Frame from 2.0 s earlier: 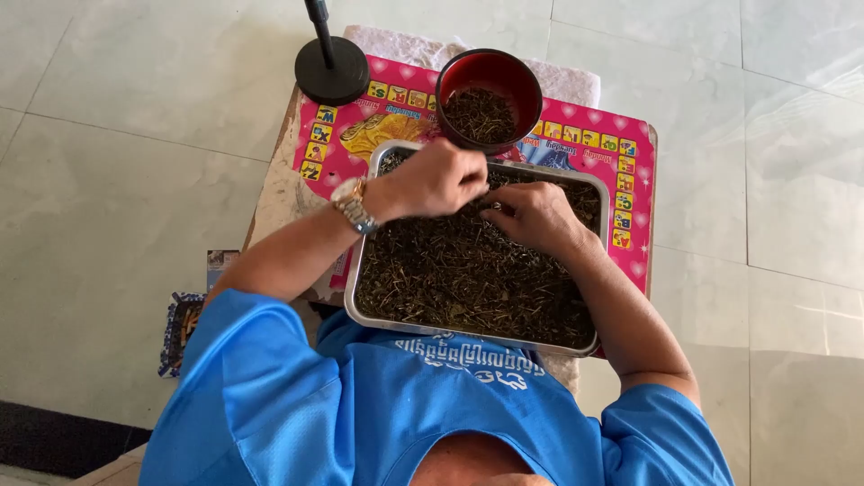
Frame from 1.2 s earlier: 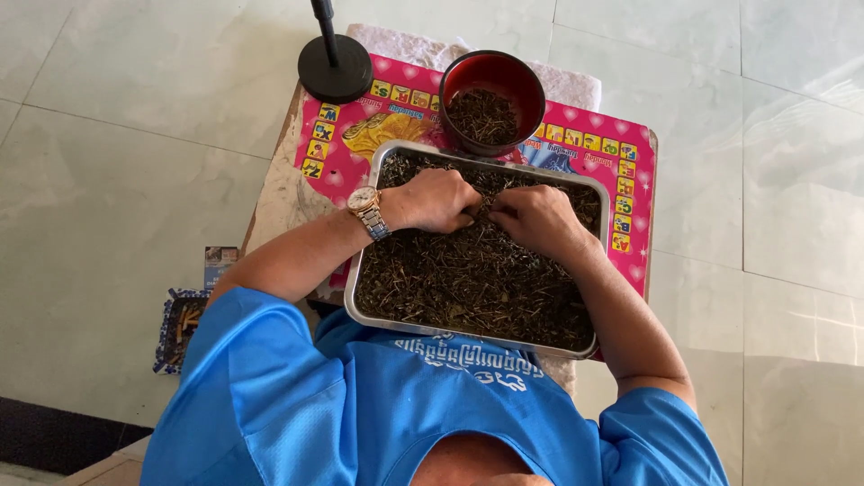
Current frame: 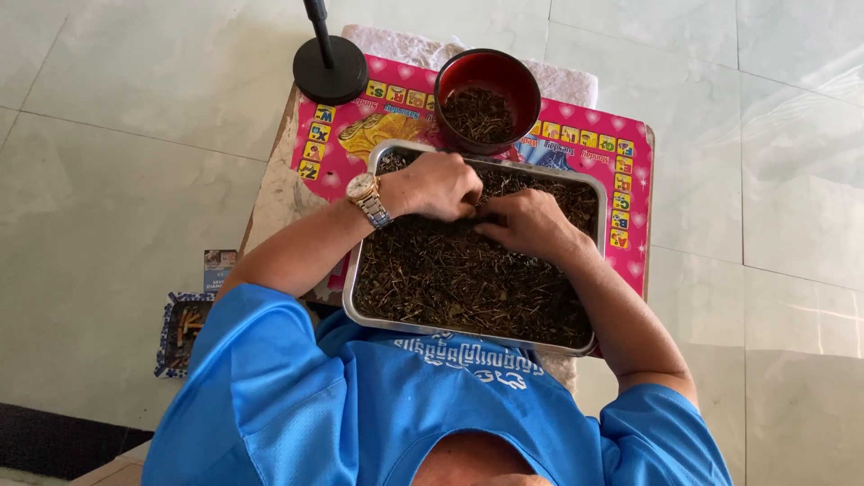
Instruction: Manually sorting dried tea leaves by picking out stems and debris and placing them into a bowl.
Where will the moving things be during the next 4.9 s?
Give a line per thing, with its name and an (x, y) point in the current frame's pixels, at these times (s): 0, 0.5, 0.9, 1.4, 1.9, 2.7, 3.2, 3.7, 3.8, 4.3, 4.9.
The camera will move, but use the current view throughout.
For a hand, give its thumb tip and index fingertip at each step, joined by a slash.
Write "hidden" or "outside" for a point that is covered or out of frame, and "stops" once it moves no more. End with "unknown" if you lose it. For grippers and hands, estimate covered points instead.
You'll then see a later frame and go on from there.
thin dried tea stem: hidden hidden (481, 202) (491, 190) (497, 188) hidden hidden hidden hidden hidden hidden
left hand: (471, 211)/(464, 207) (466, 217)/(459, 216) (467, 206)/(466, 208) (488, 195)/(486, 199) (495, 192)/(499, 190) (497, 121)/(497, 127) (471, 216)/(464, 212) (489, 178)/(469, 187) (504, 136)/(489, 148) (468, 192)/(466, 186) (458, 224)/(446, 222)
right hand: (483, 230)/(484, 220) (488, 225)/(492, 217) (490, 216)/(492, 211) (497, 201)/(496, 190) (498, 194)/(504, 186) (489, 204)/(493, 189) (495, 215)/(497, 208) (491, 215)/(491, 204) (484, 219)/(487, 206) (486, 221)/(490, 213) (480, 232)/(483, 218)

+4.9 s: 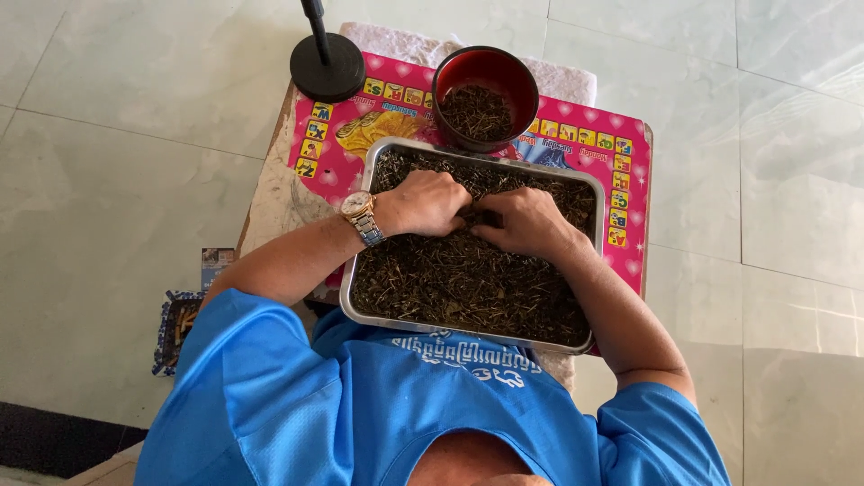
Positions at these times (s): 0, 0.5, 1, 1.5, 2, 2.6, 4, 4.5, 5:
thin dried tea stem: hidden hidden (477, 203) (491, 187) (495, 162) hidden hidden hidden hidden
left hand: (458, 221)/(446, 219) (465, 215)/(459, 218) (460, 210)/(461, 217) (486, 187)/(486, 193) (491, 162)/(491, 171) (444, 206)/(441, 199) (460, 216)/(445, 208) (460, 215)/(454, 210) (477, 200)/(467, 198)
right hand: (480, 230)/(484, 215) (487, 223)/(487, 217) (486, 209)/(489, 204) (496, 188)/(499, 191) (500, 182)/(504, 185) (515, 141)/(518, 138) (492, 214)/(496, 210) (492, 222)/(494, 216) (481, 215)/(477, 195)

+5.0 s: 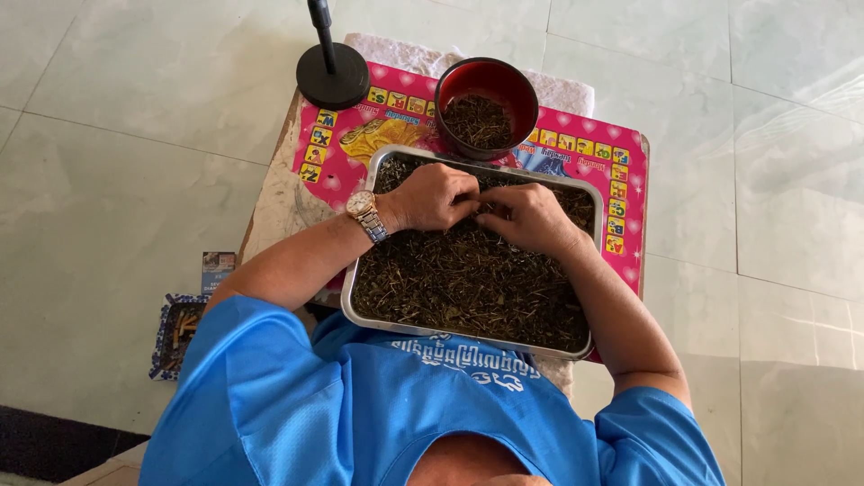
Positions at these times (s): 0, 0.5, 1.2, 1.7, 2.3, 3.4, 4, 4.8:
left hand: (478, 205)/(467, 203) (468, 148)/(463, 160) (458, 218)/(452, 215) (468, 215)/(466, 207) (474, 214)/(472, 212) (477, 196)/(494, 162) (468, 217)/(463, 208) (486, 140)/(483, 141)
right hand: (481, 220)/(477, 201) (487, 210)/(491, 205) (488, 220)/(491, 215) (490, 214)/(489, 208) stops

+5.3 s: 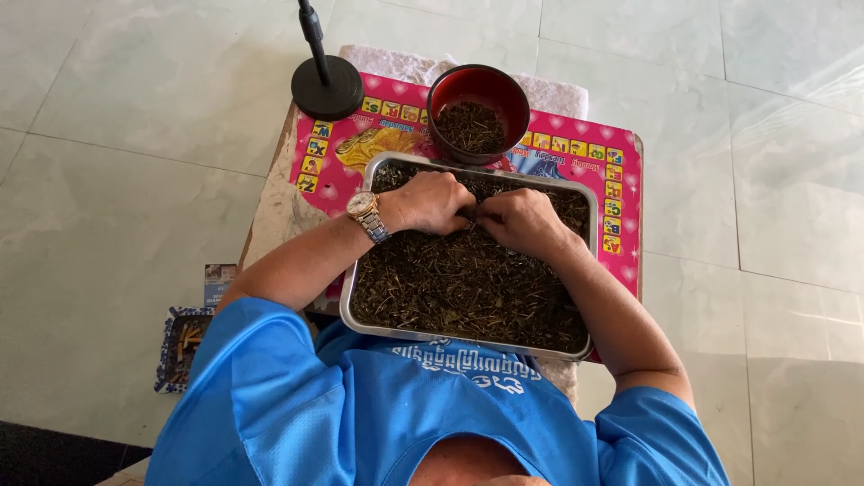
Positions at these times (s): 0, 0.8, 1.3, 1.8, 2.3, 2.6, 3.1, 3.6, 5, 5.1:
left hand: (463, 222)/(462, 216) (461, 154)/(445, 171) (491, 187)/(494, 180) (484, 141)/(485, 148) (457, 228)/(450, 219) (459, 224)/(458, 220) (464, 207)/(466, 209) (468, 182)/(475, 183) (491, 119)/(490, 122) (498, 135)/(504, 116)
right hand: (484, 224)/(488, 219) (480, 227)/(486, 220) (488, 195)/(494, 189) (497, 182)/(503, 177) (482, 228)/(482, 220) (484, 228)/(484, 221) (488, 216)/(484, 209) (479, 226)/(479, 216) (478, 227)/(478, 211) (473, 234)/(474, 217)

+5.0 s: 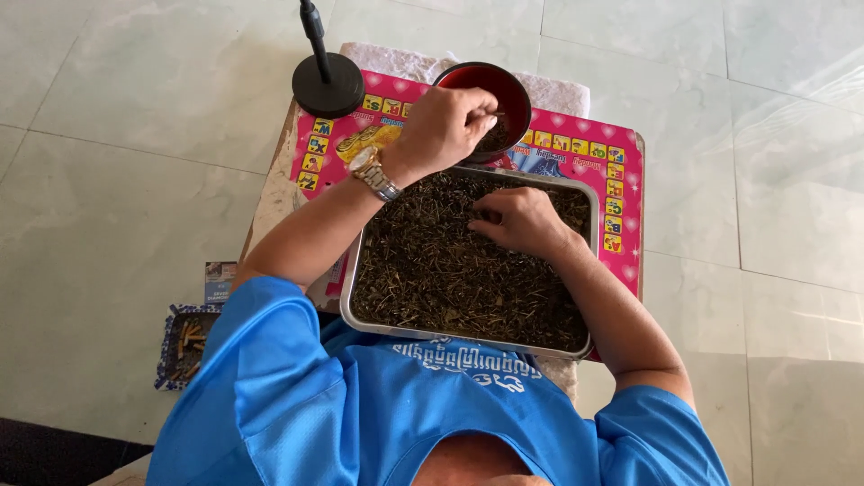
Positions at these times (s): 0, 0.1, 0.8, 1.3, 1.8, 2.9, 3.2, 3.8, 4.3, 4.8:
small clump of dried tea leaves: hidden hidden hidden (464, 226) (468, 215) (470, 204) stops
left hand: (493, 117)/(491, 119) (500, 133)/(505, 113) (449, 246)/(451, 203) (451, 257)/(468, 189) (455, 226)/(457, 214) (459, 218)/(457, 215) stops
right hand: (479, 225)/(479, 208) (473, 232)/(474, 215) (471, 230)/(482, 209) (470, 249)/(473, 194) (482, 223)/(481, 213) stops

